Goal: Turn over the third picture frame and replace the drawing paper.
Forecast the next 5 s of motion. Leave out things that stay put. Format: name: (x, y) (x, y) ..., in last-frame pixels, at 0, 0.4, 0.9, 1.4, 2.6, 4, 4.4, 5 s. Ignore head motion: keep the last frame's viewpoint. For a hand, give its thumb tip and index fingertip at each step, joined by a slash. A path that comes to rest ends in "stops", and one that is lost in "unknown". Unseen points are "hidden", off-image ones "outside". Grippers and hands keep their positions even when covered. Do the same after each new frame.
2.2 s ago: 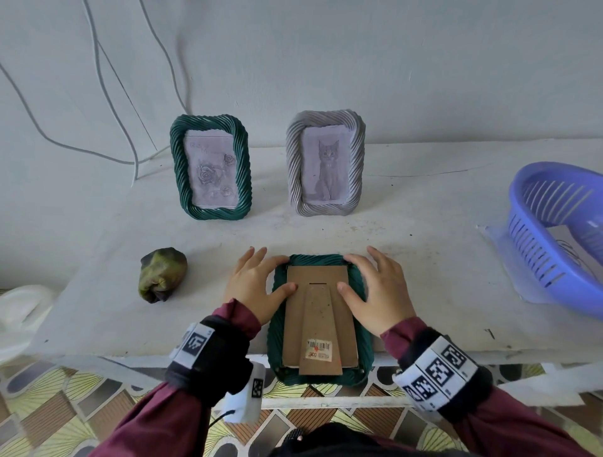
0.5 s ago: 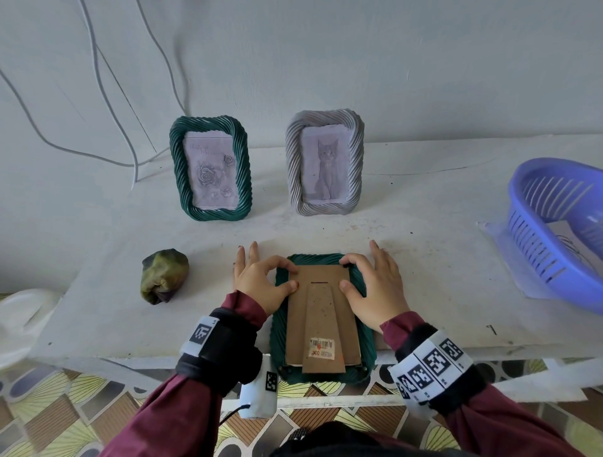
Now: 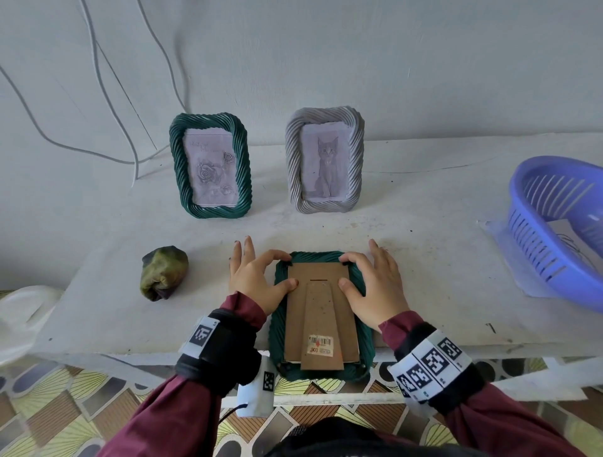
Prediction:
left hand: (294, 279)/(291, 258) (315, 329)/(325, 298) (319, 359)/(329, 316) (318, 358)/(327, 309) (316, 359)/(326, 315) (298, 360)/(329, 309) (300, 364)/(330, 307) (305, 328)/(324, 318)
right hand: (341, 278)/(338, 257) (350, 296)/(343, 276) (357, 371)/(339, 330) (367, 378)/(361, 365) (360, 371)/(367, 360) (357, 362)/(330, 332) (355, 357)/(330, 330) (355, 350)/(330, 328)

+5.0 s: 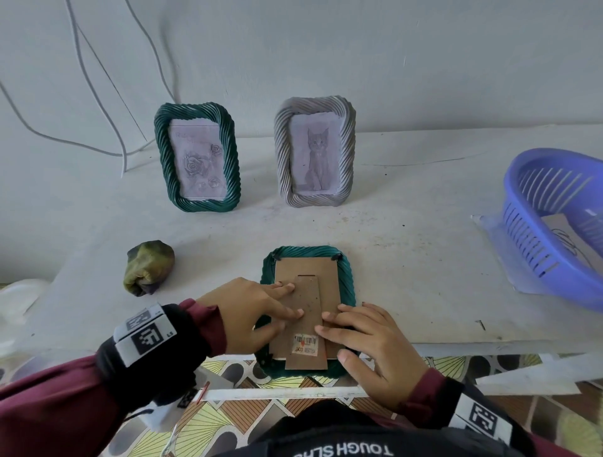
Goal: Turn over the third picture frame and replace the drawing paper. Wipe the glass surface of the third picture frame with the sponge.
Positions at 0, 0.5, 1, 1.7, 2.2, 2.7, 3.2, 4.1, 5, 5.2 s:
green picture frame with orange flower drawing: (306, 310) (309, 302) (276, 274) (287, 291) (284, 292) (277, 295) stops
worn yellow-green sponge: (149, 268) (149, 268) (149, 268) (149, 268) (149, 266) (193, 267) (261, 267) (292, 254) (277, 311) (282, 276)
left hand: (289, 325)/(310, 314) (342, 303)/(313, 283) (263, 251)/(272, 244) (250, 282)/(240, 257) (135, 262)/(100, 245) (191, 269)/(181, 231) (238, 267)/(242, 248) (251, 348)/(245, 261) stops
right hand: (340, 348)/(316, 325) (392, 284)/(380, 243) (345, 269)/(330, 244) (296, 351)/(318, 265) (299, 350)/(317, 264) (284, 307)/(282, 271) (260, 284)/(261, 255) (290, 266)/(284, 239) (276, 319)/(265, 297) (285, 282)/(278, 265)

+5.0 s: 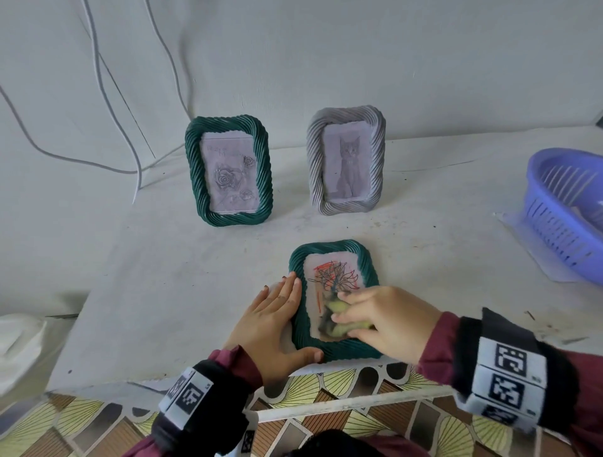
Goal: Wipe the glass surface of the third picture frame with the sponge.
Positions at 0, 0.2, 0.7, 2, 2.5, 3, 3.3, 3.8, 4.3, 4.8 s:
worn yellow-green sponge: (341, 319) (339, 283) (343, 312) (329, 320) (320, 270) (332, 268) (326, 310) (319, 275) (324, 276) (341, 306)
right hand: (342, 327)/(324, 307) (342, 289)/(329, 273) (346, 321)/(329, 301) (337, 327)/(320, 319) (327, 277)/(315, 271) (338, 269)/(326, 260) (333, 313)/(318, 309) (323, 279)/(312, 277) (334, 275)/(319, 274) (349, 309)/(328, 302)

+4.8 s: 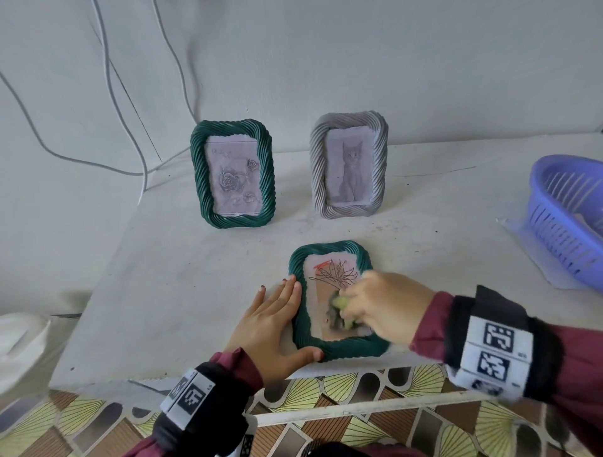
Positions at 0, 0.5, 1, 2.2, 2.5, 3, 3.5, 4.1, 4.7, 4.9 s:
worn yellow-green sponge: (341, 309) (329, 321) (324, 316) (335, 278) (313, 299) (332, 265) (344, 304) (316, 290) (313, 271) (333, 294)
right hand: (349, 312)/(329, 305) (346, 326)/(326, 327) (348, 328)/(330, 328) (343, 278)/(328, 276) (319, 305)/(308, 306) (337, 266)/(328, 257) (349, 309)/(337, 293) (318, 298)/(308, 292) (317, 279)/(307, 271) (341, 298)/(327, 292)

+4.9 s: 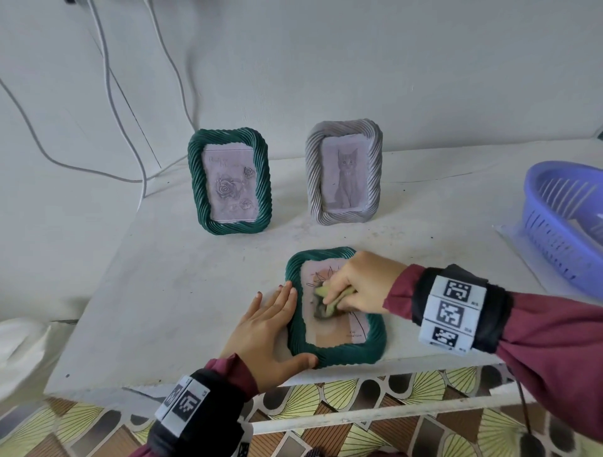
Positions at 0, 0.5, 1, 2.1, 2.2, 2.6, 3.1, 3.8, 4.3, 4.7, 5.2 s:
worn yellow-green sponge: (327, 301) (321, 325) (306, 283) (340, 305) (335, 278) (305, 281) (342, 312) (347, 328) (323, 263) (330, 329) (312, 270)
right hand: (335, 305)/(322, 299) (331, 334)/(313, 323) (311, 290)/(298, 283) (347, 310)/(332, 301) (340, 282)/(329, 275) (304, 289)/(296, 280) (350, 316)/(334, 310) (347, 330)/(335, 322) (327, 265)/(319, 259) (334, 334)/(319, 321) (315, 271)/(306, 264)

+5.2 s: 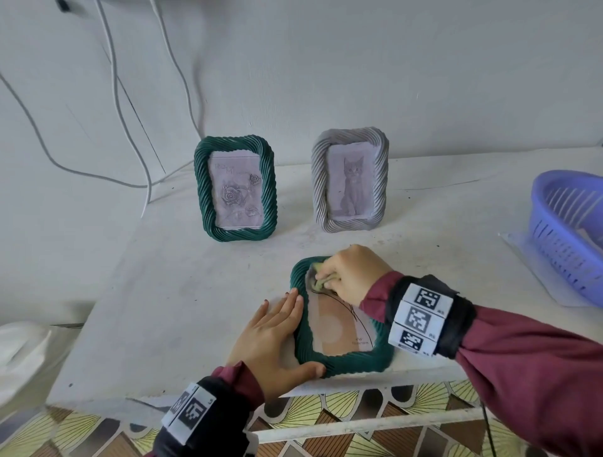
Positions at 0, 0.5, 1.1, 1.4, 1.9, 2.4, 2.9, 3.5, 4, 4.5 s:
green picture frame with orange flower drawing: (340, 316) (340, 312) (347, 325) (347, 325) (347, 325) (348, 327) (354, 326) (369, 331) (461, 302) (521, 171)
worn yellow-green sponge: (318, 279) (352, 336) (322, 289) (295, 315) (201, 311) stops
left hand: (327, 368)/(304, 286) (328, 369)/(303, 286) (308, 324)/(297, 291) (290, 291)/(273, 275) (215, 296)/(212, 286) (317, 351)/(294, 287) (322, 368)/(299, 292) (308, 345)/(303, 278) (344, 322)/(345, 255) (395, 237)/(397, 172)
right hand: (322, 280)/(312, 272) (355, 338)/(339, 328) (321, 294)/(312, 271) (286, 345)/(298, 259) (344, 336)/(344, 299) (361, 321)/(372, 285) (371, 316)/(397, 277) (393, 327)/(409, 273) (482, 267)/(458, 219) (540, 149)/(491, 138)

